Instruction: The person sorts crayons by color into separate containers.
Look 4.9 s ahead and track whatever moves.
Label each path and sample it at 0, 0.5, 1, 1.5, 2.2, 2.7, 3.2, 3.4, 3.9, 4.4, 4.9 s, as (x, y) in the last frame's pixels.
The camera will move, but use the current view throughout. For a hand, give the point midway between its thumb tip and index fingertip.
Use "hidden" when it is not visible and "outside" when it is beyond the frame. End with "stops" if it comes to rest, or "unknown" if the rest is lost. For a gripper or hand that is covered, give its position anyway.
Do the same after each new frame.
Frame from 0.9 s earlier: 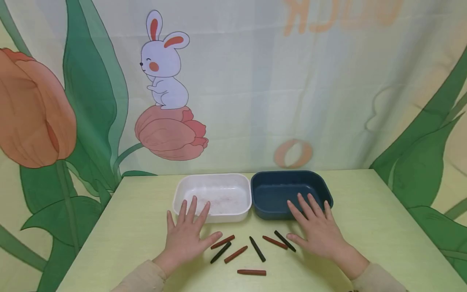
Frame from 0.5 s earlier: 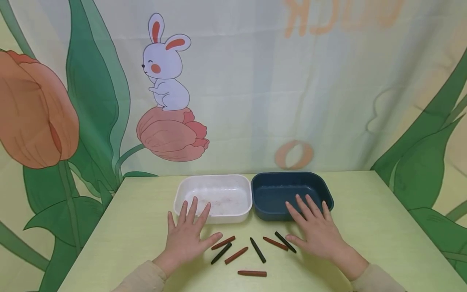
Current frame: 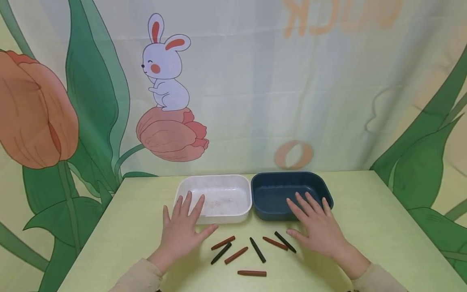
black crayon: (285, 242) (285, 242) (285, 242) (285, 242) (285, 242) (285, 242) (285, 242) (285, 242) (286, 241) (286, 237) (280, 225)
left hand: (212, 205) (204, 202) (193, 198) (184, 194) stops
right hand: (283, 210) (285, 209) (288, 212) (290, 221) (288, 231) (284, 233) (283, 234) (284, 234) (285, 235) (286, 231) (283, 220)

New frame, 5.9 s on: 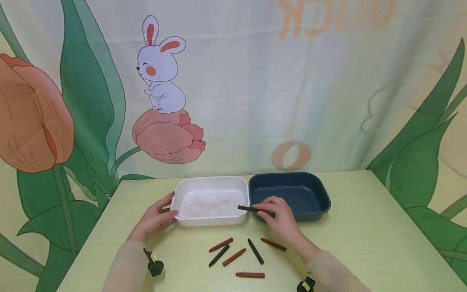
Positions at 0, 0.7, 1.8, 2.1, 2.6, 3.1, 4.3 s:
black crayon: (250, 209) (234, 202) (224, 197) (222, 198) stops
right hand: (254, 205) (239, 197) (229, 192) (228, 192) (227, 191) (227, 193) (248, 221)

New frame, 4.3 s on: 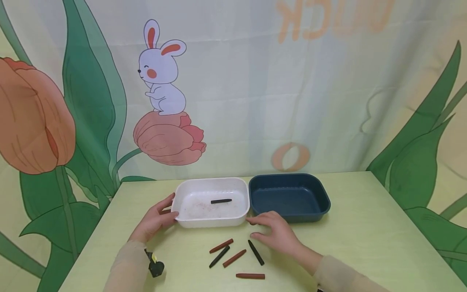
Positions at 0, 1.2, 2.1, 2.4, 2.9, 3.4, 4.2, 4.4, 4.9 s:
black crayon: (256, 252) (256, 252) (256, 253) (255, 250) (253, 243) (247, 228) (236, 209) (233, 207) (229, 198)
right hand: (248, 221) (252, 244) (253, 245) (254, 242) (252, 236) (247, 223) (237, 203) (234, 201) (230, 194)

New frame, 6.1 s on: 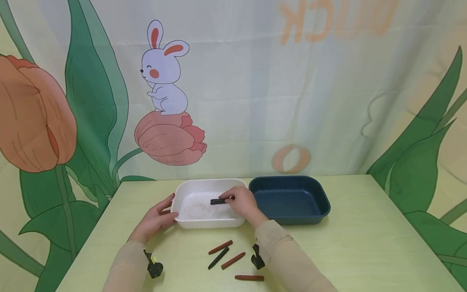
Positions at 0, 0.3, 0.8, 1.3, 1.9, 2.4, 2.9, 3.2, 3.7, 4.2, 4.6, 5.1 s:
black crayon: (223, 200) (223, 201) (222, 214) stops
black crayon: (218, 258) (218, 258) (218, 258) (218, 258) (218, 258) (218, 258) (218, 258) (219, 258) (219, 258) (218, 253) (215, 246) (215, 230)
right hand: (224, 194) (224, 196) (224, 194) (216, 207) (218, 228) (221, 239) (218, 246) (217, 249) (217, 251) (216, 246) (214, 238) (215, 224)

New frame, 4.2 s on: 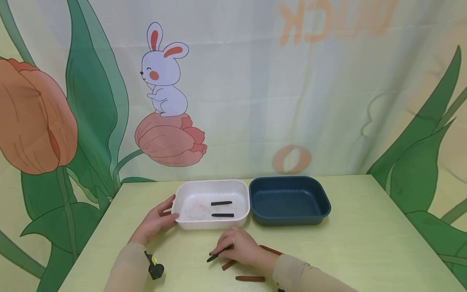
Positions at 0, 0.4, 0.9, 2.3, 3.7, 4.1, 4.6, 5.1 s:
black crayon: (218, 254) (215, 247) (215, 231) (223, 203) (225, 199) (227, 206) stops
right hand: (216, 247) (215, 239) (215, 225) (221, 199) (224, 194) (224, 192) (229, 193) (240, 203)

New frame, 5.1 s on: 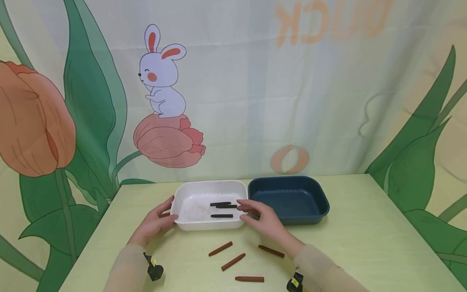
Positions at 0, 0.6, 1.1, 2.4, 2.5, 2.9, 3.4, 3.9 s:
reddish-brown crayon: (271, 251) (271, 251) (271, 251) (273, 251) (273, 250) (274, 239) (276, 217) (282, 198)
right hand: (238, 204) (258, 223) (266, 235) (268, 242) (268, 242) (270, 232) (274, 213) (278, 195)

